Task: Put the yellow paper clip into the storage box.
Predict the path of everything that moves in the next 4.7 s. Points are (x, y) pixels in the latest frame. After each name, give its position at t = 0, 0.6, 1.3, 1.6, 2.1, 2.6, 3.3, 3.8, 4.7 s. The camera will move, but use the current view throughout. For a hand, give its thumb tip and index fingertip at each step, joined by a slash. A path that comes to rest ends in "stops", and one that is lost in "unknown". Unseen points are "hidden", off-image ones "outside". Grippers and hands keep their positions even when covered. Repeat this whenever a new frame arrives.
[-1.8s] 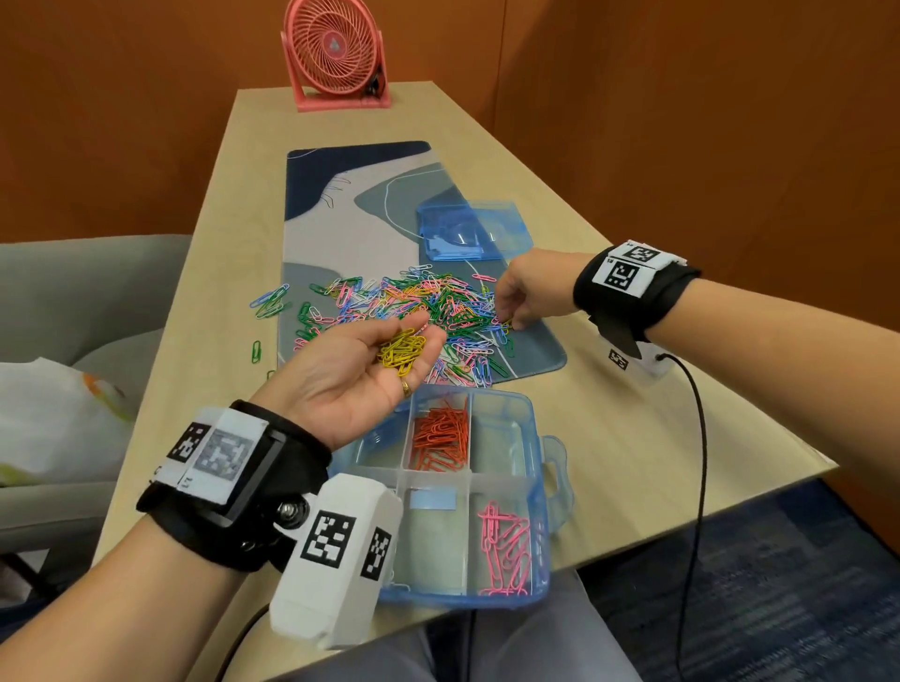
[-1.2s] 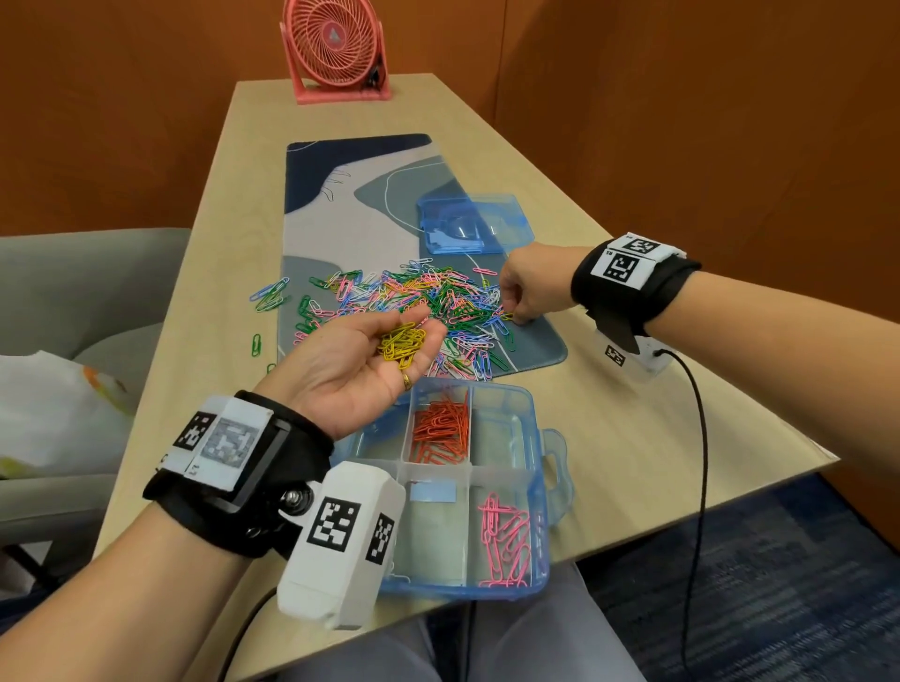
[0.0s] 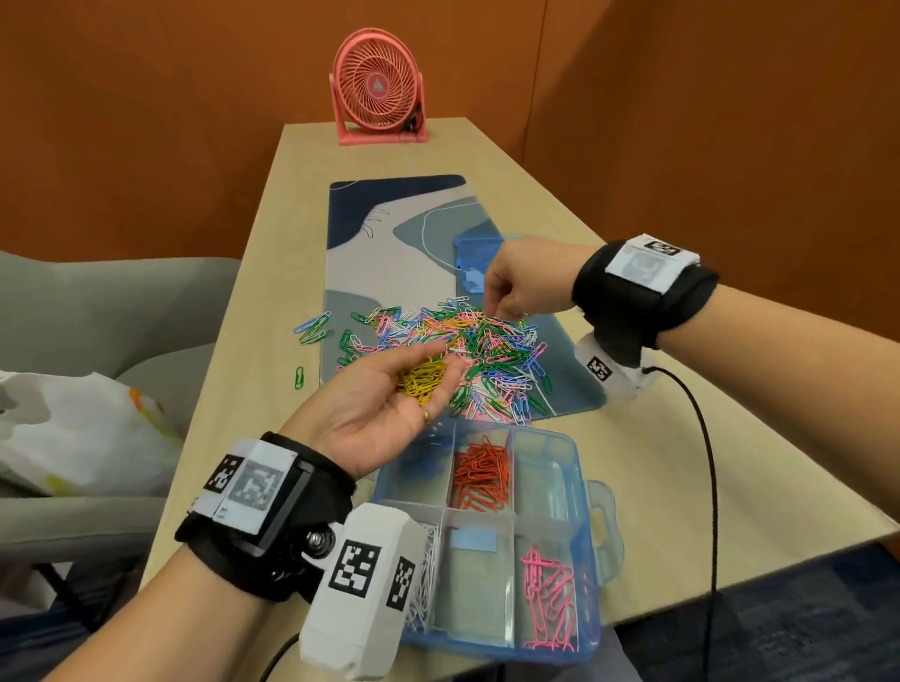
large bunch of yellow paper clips: (423, 377) (407, 373) stops
left hand: (433, 347)/(452, 347) (413, 346)/(434, 340) (405, 348)/(426, 340) (406, 349)/(427, 341) (406, 350)/(427, 344) (409, 351)/(429, 342) (416, 355)/(436, 347) (411, 348)/(434, 346) (406, 346)/(436, 350)
right hand: (502, 307)/(488, 317) (504, 347)/(509, 342) (502, 330)/(493, 338) (492, 333)/(475, 343) (500, 345)/(498, 344) (501, 331)/(509, 334) (495, 342)/(505, 342) (484, 320)/(467, 322) (458, 330)/(445, 314)

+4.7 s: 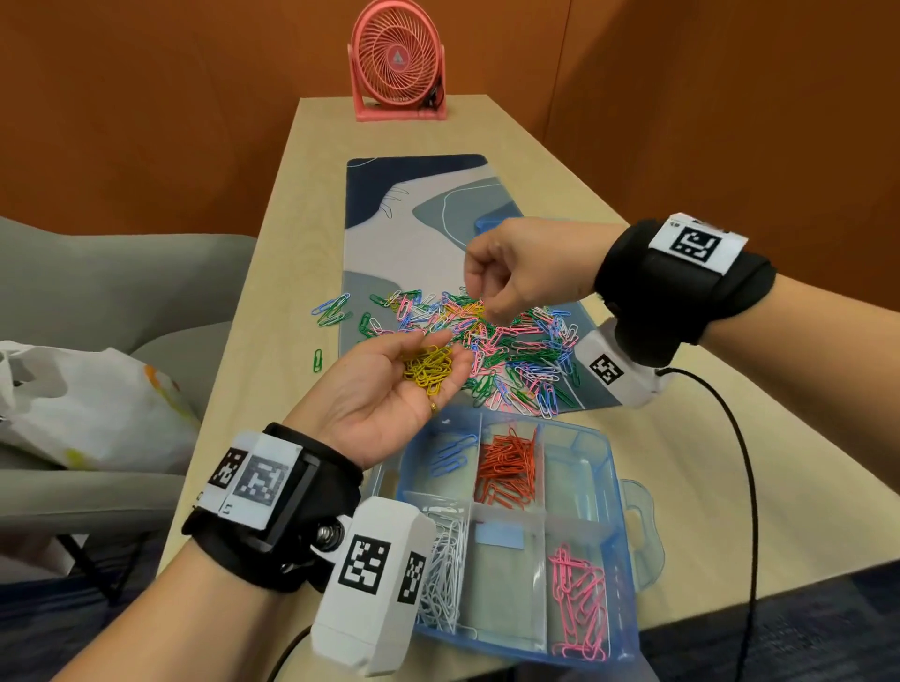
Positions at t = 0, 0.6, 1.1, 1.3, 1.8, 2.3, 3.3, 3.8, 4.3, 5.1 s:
large bunch of yellow paper clips: (429, 367) (433, 374) (433, 369) (431, 370) (430, 370) (428, 372) (401, 362) (376, 366) stops
left hand: (432, 333)/(464, 337) (436, 343)/(471, 339) (435, 340)/(471, 338) (434, 340)/(469, 337) (433, 340)/(466, 337) (429, 340)/(464, 339) (402, 333)/(436, 328) (375, 339)/(406, 330) stops
right hand: (487, 317)/(473, 300) (509, 347)/(499, 348) (541, 373)/(524, 384) (527, 392)/(525, 392) (525, 386)/(517, 382) (524, 372)/(518, 379) (520, 341)/(509, 346) (477, 324)/(466, 321) (463, 309)/(474, 315) (384, 359)/(369, 346)

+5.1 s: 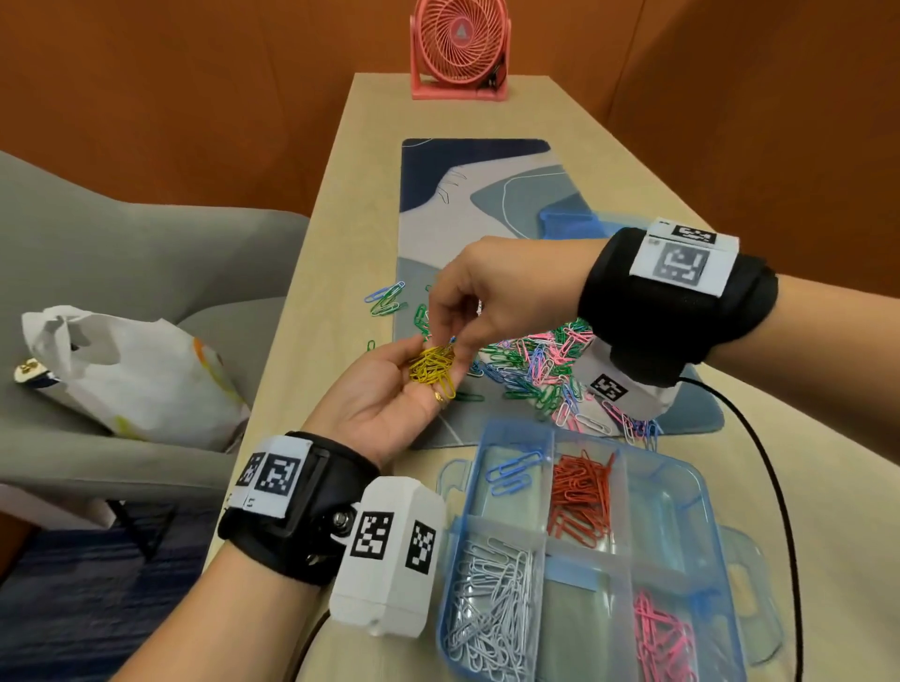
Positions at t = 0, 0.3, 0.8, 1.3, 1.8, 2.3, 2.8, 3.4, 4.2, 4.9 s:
large bunch of yellow paper clips: (432, 367) (427, 378) (430, 373) (532, 488) (576, 544) (582, 610) stops
left hand: (436, 330)/(468, 326) (450, 349)/(477, 334) (452, 342)/(467, 332) (585, 491)/(612, 488) (615, 610)/(645, 612) (628, 540)/(652, 570) (477, 323)/(508, 334) (442, 301)/(442, 300) (426, 323)/(458, 321) (431, 346)/(455, 319)
right hand: (449, 360)/(432, 344) (439, 393)/(431, 382) (468, 360)/(452, 360) (596, 442)/(604, 447) (608, 436)/(614, 452) (606, 435)/(612, 449) (601, 369)/(626, 387) (542, 303)/(538, 301) (497, 286)/(482, 300) (515, 297)/(510, 304)

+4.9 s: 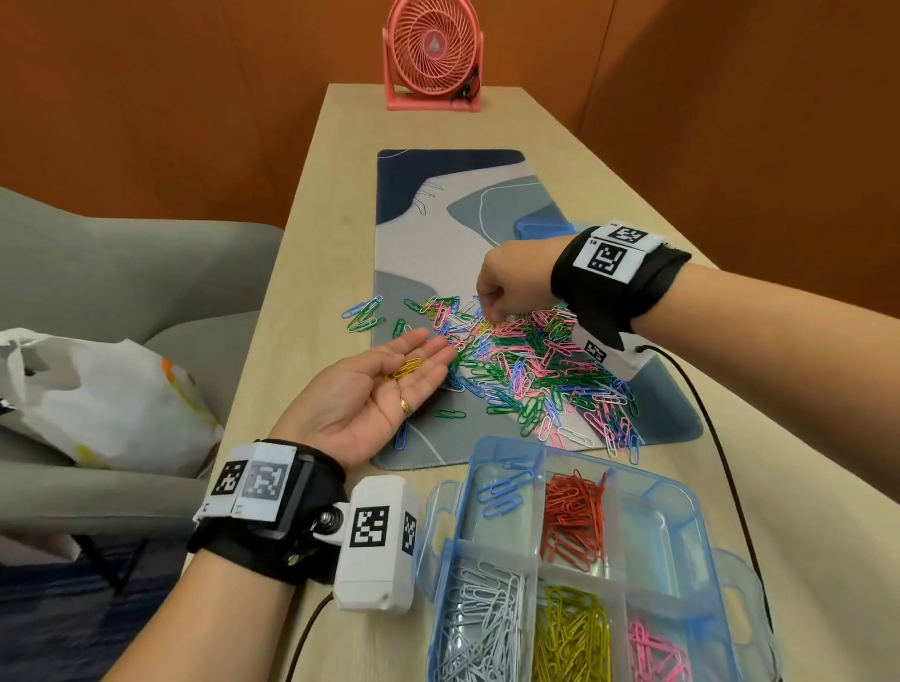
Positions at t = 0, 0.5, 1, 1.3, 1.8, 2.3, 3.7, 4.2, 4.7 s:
small bunch of yellow paper clips: (406, 368) (405, 368) (406, 367) (407, 367) (406, 368) (401, 367) (405, 371) (417, 376) (427, 377)
left hand: (411, 363)/(434, 334) (411, 363)/(434, 335) (412, 362)/(435, 336) (413, 363)/(436, 337) (412, 364)/(435, 337) (408, 365)/(431, 336) (398, 335)/(440, 341) (424, 355)/(457, 349) (431, 363)/(463, 350)
right hand: (495, 309)/(490, 316) (495, 314)/(491, 321) (515, 310)/(507, 317) (502, 307)/(490, 314) (488, 314)/(489, 305) (463, 290)/(440, 315) (436, 316)/(431, 305) (515, 290)/(508, 296) (512, 319)/(506, 313)

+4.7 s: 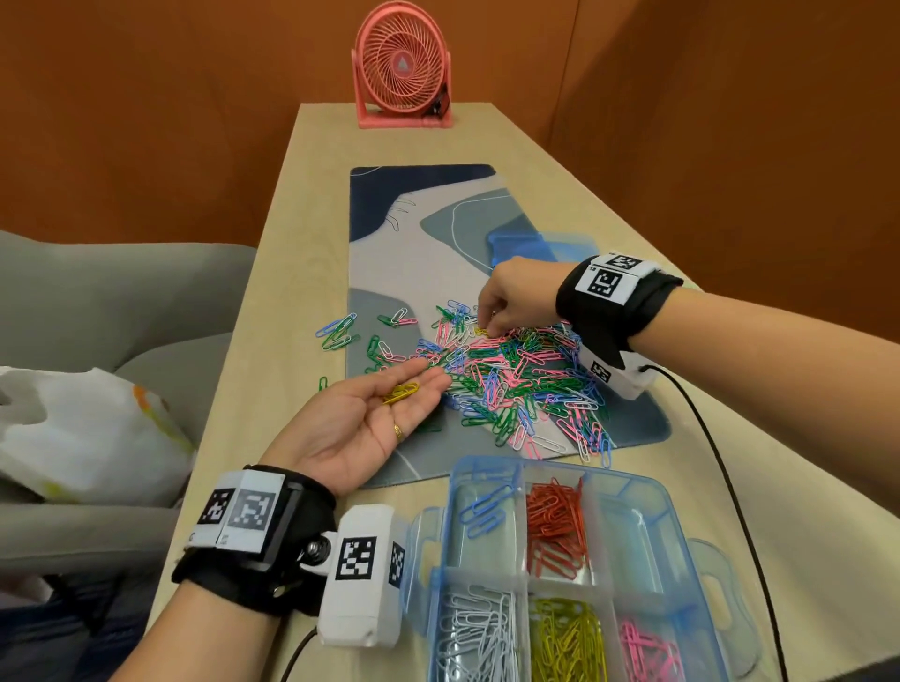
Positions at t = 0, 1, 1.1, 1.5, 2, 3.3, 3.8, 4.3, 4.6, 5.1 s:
yellow paper clip: (484, 332) (478, 326) (466, 314) (397, 376) hidden hidden hidden hidden hidden hidden
left hand: (405, 379)/(436, 364) (402, 376)/(433, 363) (403, 376)/(434, 364) (397, 363)/(437, 367) (402, 370)/(435, 365) (399, 368)/(434, 364) (401, 369)/(434, 365) (399, 362)/(431, 358) (413, 373)/(438, 363) (410, 383)/(437, 365)
right hand: (486, 331)/(480, 325) (483, 320)/(481, 319) (473, 317)/(467, 314) (404, 359)/(395, 357) (487, 333)/(494, 335) (498, 336)/(497, 335) (488, 321)/(483, 319) (390, 364)/(375, 372) (483, 314)/(470, 320) (506, 321)/(477, 347)

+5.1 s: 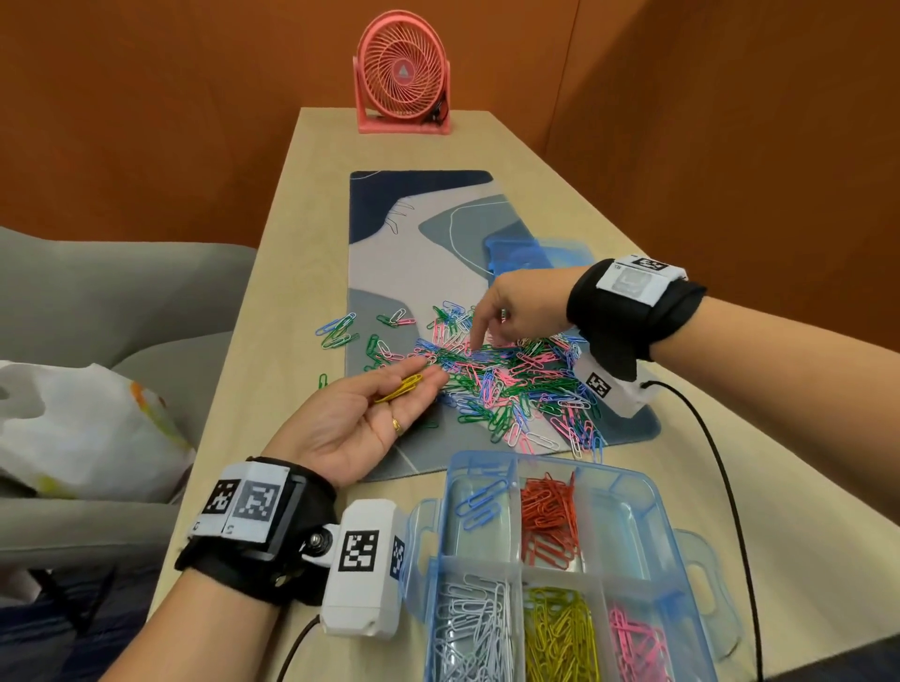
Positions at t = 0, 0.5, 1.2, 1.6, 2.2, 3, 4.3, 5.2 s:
right hand: (502, 323)/(474, 347) (509, 324)/(486, 340) (494, 353)/(508, 340) (498, 330)/(505, 330) (505, 345)/(509, 340) (501, 353)/(503, 349) (537, 333)/(527, 330) (503, 345)/(513, 340)

